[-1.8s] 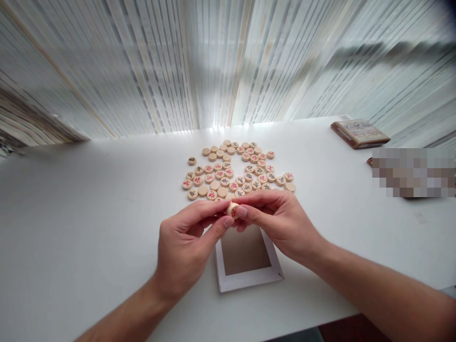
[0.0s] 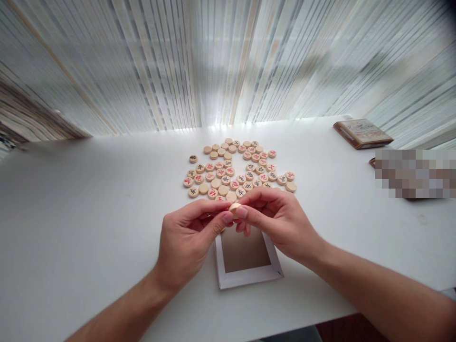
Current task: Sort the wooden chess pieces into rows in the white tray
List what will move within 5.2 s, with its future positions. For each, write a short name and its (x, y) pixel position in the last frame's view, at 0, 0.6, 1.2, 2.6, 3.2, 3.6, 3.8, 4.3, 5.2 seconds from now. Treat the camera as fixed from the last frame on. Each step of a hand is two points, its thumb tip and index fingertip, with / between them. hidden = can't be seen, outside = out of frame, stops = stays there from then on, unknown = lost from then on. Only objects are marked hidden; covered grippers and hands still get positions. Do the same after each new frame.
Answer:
wooden chess piece with red character: (236, 209) (235, 209) (241, 219) (232, 210) (222, 227) (220, 226) stops
left hand: (235, 213)/(235, 204) (237, 215)/(237, 199) (241, 231)/(245, 209) (236, 215)/(234, 202) (208, 190)/(216, 196) (209, 192)/(217, 200) (208, 192)/(216, 201) (209, 192)/(217, 201) (184, 178)/(191, 182)
right hand: (231, 218)/(235, 214) (231, 222)/(226, 203) (234, 217)/(245, 228) (233, 220)/(231, 210) (226, 230)/(222, 227) (224, 228)/(220, 225) (226, 228)/(222, 227) (225, 227)/(220, 227) (267, 163)/(262, 167)

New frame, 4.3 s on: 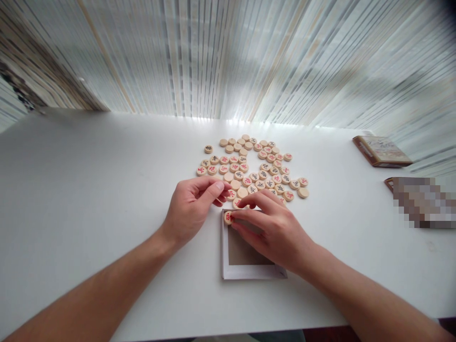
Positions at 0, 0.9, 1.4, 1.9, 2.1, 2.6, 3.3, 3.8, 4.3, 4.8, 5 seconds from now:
wooden chess piece with black character: (254, 141) (254, 141) (254, 141) (254, 141) (253, 141) (264, 148) (262, 200) (257, 204) (257, 208) stops
left hand: (227, 182)/(233, 192) (202, 164)/(207, 170) (211, 175)/(213, 180) (213, 178)/(217, 183) (213, 177)/(217, 183) (216, 180)/(220, 185) (247, 210)/(249, 199) (252, 211)/(253, 204) (250, 212)/(256, 207) (249, 218)/(255, 202) (248, 219)/(256, 202)
right hand: (236, 219)/(230, 219) (286, 164)/(279, 166) (284, 155)/(280, 155) (253, 136)/(256, 131) (248, 138)/(251, 135) (254, 150)/(260, 152) (254, 210)/(254, 195) (253, 215)/(253, 206) (253, 215)/(250, 208) (253, 227)/(243, 198) (255, 231)/(243, 199)

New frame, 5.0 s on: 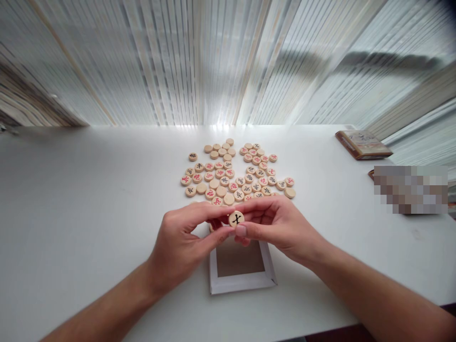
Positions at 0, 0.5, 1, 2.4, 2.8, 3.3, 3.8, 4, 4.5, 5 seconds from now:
left hand: (232, 230)/(238, 212) (233, 229)/(241, 215) (235, 231)/(243, 216) (240, 233)/(253, 226) (235, 231)/(244, 216) (234, 235)/(248, 219) (234, 228)/(247, 216) (234, 224)/(244, 217) (232, 223)/(237, 214) (233, 224)/(234, 208)
right hand: (235, 245)/(225, 210) (232, 242)/(227, 218) (236, 222)/(228, 220) (234, 234)/(240, 232) (239, 255)/(237, 226) (235, 245)/(240, 231) (237, 231)/(228, 226) (236, 227)/(224, 220) (236, 227)/(232, 214) (237, 226)/(232, 205)

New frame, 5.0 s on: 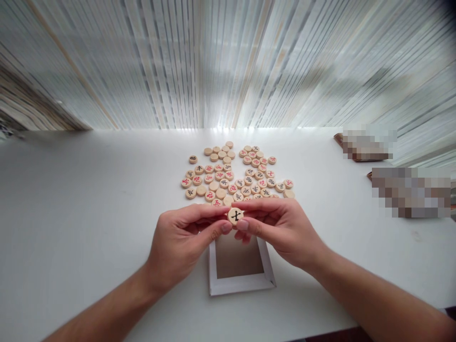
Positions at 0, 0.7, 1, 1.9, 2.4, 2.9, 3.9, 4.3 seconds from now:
wooden chess piece with black character: (235, 217) (232, 216) (233, 217) (237, 224) (239, 225) (242, 227) (241, 235) (243, 237)
left hand: (232, 226)/(233, 210) (233, 222)/(232, 209) (232, 222)/(233, 217) (237, 232)/(240, 215) (237, 231)/(251, 216) (237, 233)/(250, 219) (235, 241)/(247, 230) (236, 243)/(248, 227)
right hand: (235, 227)/(231, 207) (237, 224)/(227, 208) (236, 223)/(233, 220) (233, 227)/(242, 234) (230, 229)/(244, 236) (234, 244)/(245, 238) (227, 247)/(239, 250) (231, 254)/(247, 248)

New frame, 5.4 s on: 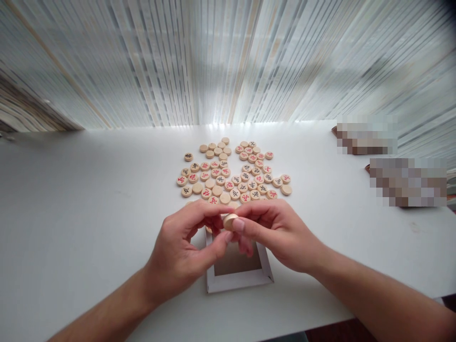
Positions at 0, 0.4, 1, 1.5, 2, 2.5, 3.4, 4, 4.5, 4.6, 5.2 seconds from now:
wooden chess piece with black character: (252, 144) (252, 144) (252, 144) (252, 144) (252, 144) (252, 144) (252, 144) (252, 143) (253, 140) (247, 155) (230, 212)
left hand: (228, 233)/(235, 216) (220, 222)/(232, 215) (213, 209)/(217, 204) (205, 202)/(210, 202) (207, 203)/(212, 203) (205, 202)/(210, 202) (193, 190)/(195, 189) (186, 186)/(189, 184) (187, 188)/(192, 186) (192, 189)/(196, 188) (227, 221)/(229, 207)
right hand: (228, 233)/(228, 237) (227, 234)/(219, 218) (233, 229)/(230, 224) (228, 230)/(227, 229) (226, 228)/(225, 230) (235, 213)/(237, 218) (275, 162)/(272, 166) (248, 142)/(252, 136) (247, 142)/(253, 144) (241, 153)/(248, 158) (226, 223)/(231, 213)

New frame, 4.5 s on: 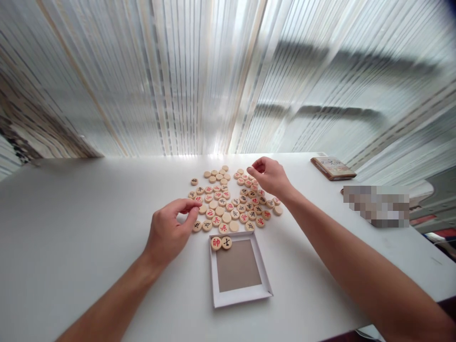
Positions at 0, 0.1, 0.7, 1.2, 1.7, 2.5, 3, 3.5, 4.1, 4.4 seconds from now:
wooden chess piece with black character: (249, 170) (245, 182) (236, 224) (237, 230) (238, 232) (244, 235) stops
left hand: (198, 208)/(200, 207) (202, 209)/(204, 208) (231, 235)/(233, 223) (233, 239)/(241, 226) (238, 240)/(246, 229) (240, 251)/(250, 233) (240, 250)/(250, 236) (239, 250)/(248, 233) (238, 251)/(249, 234) (241, 252)/(250, 236)
right hand: (245, 171)/(249, 172) (240, 179)/(245, 184) (233, 235)/(235, 228) (235, 239)/(241, 236) (234, 243)/(237, 235) (235, 260)/(239, 244) (235, 255)/(240, 247) (238, 261)/(244, 245) (241, 262)/(246, 245) (237, 244)/(244, 248)

